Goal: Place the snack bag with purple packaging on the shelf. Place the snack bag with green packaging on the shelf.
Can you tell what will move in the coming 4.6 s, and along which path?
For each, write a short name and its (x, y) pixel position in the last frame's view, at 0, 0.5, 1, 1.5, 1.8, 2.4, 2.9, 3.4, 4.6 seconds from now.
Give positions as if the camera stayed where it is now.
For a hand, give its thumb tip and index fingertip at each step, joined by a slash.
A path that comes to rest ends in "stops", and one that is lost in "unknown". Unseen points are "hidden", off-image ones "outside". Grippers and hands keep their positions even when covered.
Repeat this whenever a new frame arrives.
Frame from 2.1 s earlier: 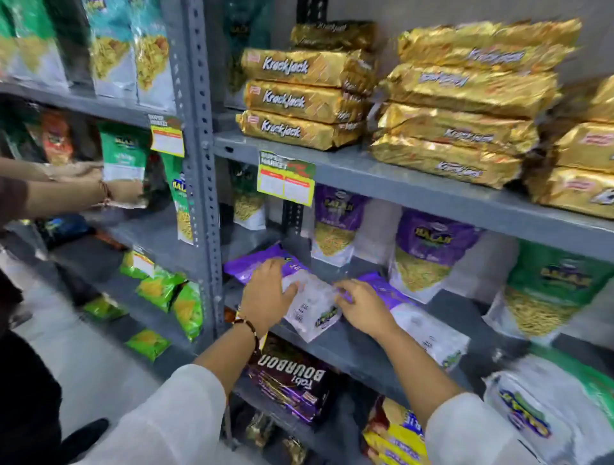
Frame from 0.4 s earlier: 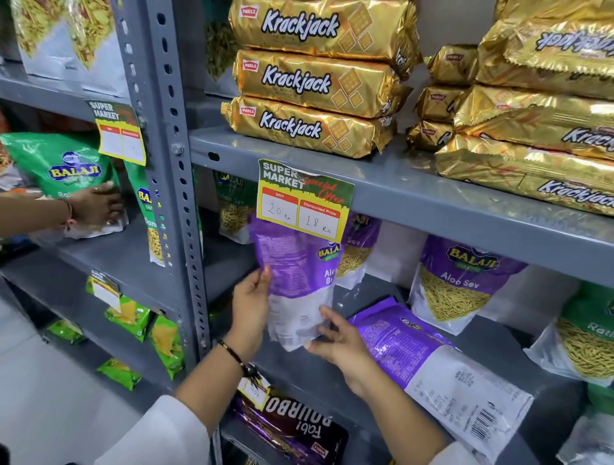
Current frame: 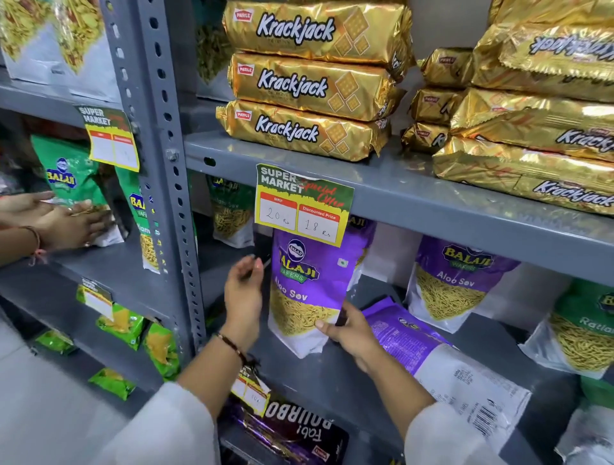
purple Balaji Aloo Sev bag: (309, 288) (300, 290) (272, 286) stops
purple Balaji Aloo Sev bag: (441, 366) (441, 366) (420, 372) (448, 347) (459, 341) (469, 353) (463, 346) (455, 335) (455, 335)
green Balaji Ratlami Sev bag: (587, 427) (587, 427) (587, 427) (587, 427) (587, 427) (587, 427) (587, 427) (587, 427) (608, 406)
left hand: (262, 261)/(264, 255) (257, 252)/(251, 257) (383, 356)/(385, 363) (412, 306)/(416, 304) (425, 306)/(429, 301) (479, 338)/(472, 336) (436, 308)/(435, 301) outside (571, 450)/(557, 428)
right hand: (316, 326)/(320, 303) (347, 317)/(347, 305) (464, 354)/(462, 358) (512, 389)/(513, 381) (503, 387)/(519, 392) (469, 418)/(486, 369) (485, 392)/(487, 372) outside outside

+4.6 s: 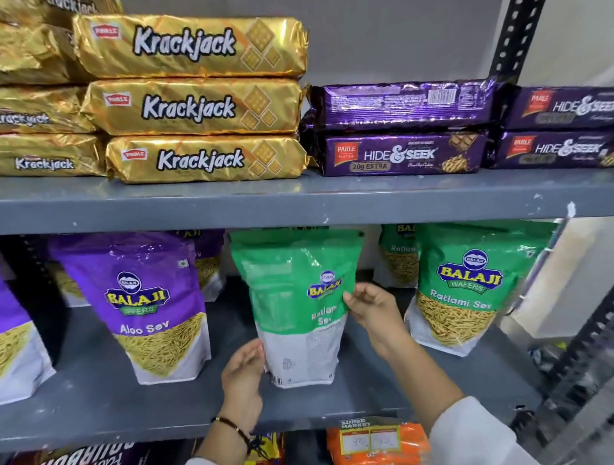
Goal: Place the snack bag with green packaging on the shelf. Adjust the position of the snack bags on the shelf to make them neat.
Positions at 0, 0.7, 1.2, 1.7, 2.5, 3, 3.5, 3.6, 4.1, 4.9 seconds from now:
left hand: (262, 353)/(260, 341) (322, 371)/(322, 364) (269, 313)/(288, 306) (298, 347)/(290, 336) (417, 329)/(407, 290) (433, 361)/(420, 312) (442, 365)/(421, 314) (442, 365)/(420, 314) (444, 359)/(423, 312) (299, 355)/(301, 339)
right hand: (343, 296)/(347, 289) (330, 317)/(334, 278) (329, 301)/(330, 286) (372, 300)/(372, 288) (496, 344)/(498, 304) (496, 338)/(486, 304) (493, 339)/(482, 301) (494, 340)/(482, 300) (490, 347)/(480, 301) (400, 333)/(402, 312)

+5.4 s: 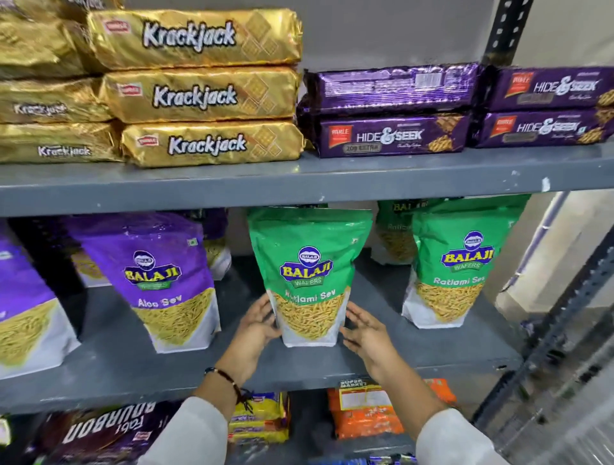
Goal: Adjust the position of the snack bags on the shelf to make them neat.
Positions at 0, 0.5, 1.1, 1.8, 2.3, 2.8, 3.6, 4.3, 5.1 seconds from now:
left hand: (278, 333)/(278, 292) (280, 330)/(278, 289) (289, 332)/(278, 291) (291, 331)/(277, 293) (278, 337)/(266, 296) (183, 348)/(189, 332) (137, 340)/(149, 299) (134, 342)/(147, 304) (141, 342)/(150, 302)
right hand: (344, 332)/(344, 305) (344, 326)/(342, 297) (350, 326)/(343, 299) (349, 328)/(344, 299) (360, 325)/(359, 309) (275, 345)/(271, 328) (204, 328)/(210, 297) (201, 334)/(195, 303) (199, 334)/(192, 303)

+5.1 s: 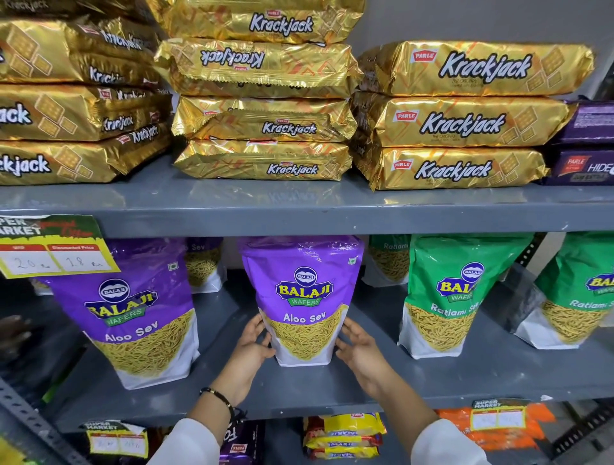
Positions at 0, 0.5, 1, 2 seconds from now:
purple Balaji Aloo Sev bag: (132, 314) (132, 314) (132, 314) (166, 300)
left hand: (270, 356)/(268, 315) (268, 353)/(248, 309) (121, 387)/(119, 364) (108, 358)/(120, 318)
right hand: (336, 350)/(330, 319) (347, 348)/(350, 324) (258, 375)/(255, 350) (187, 360)/(194, 327)

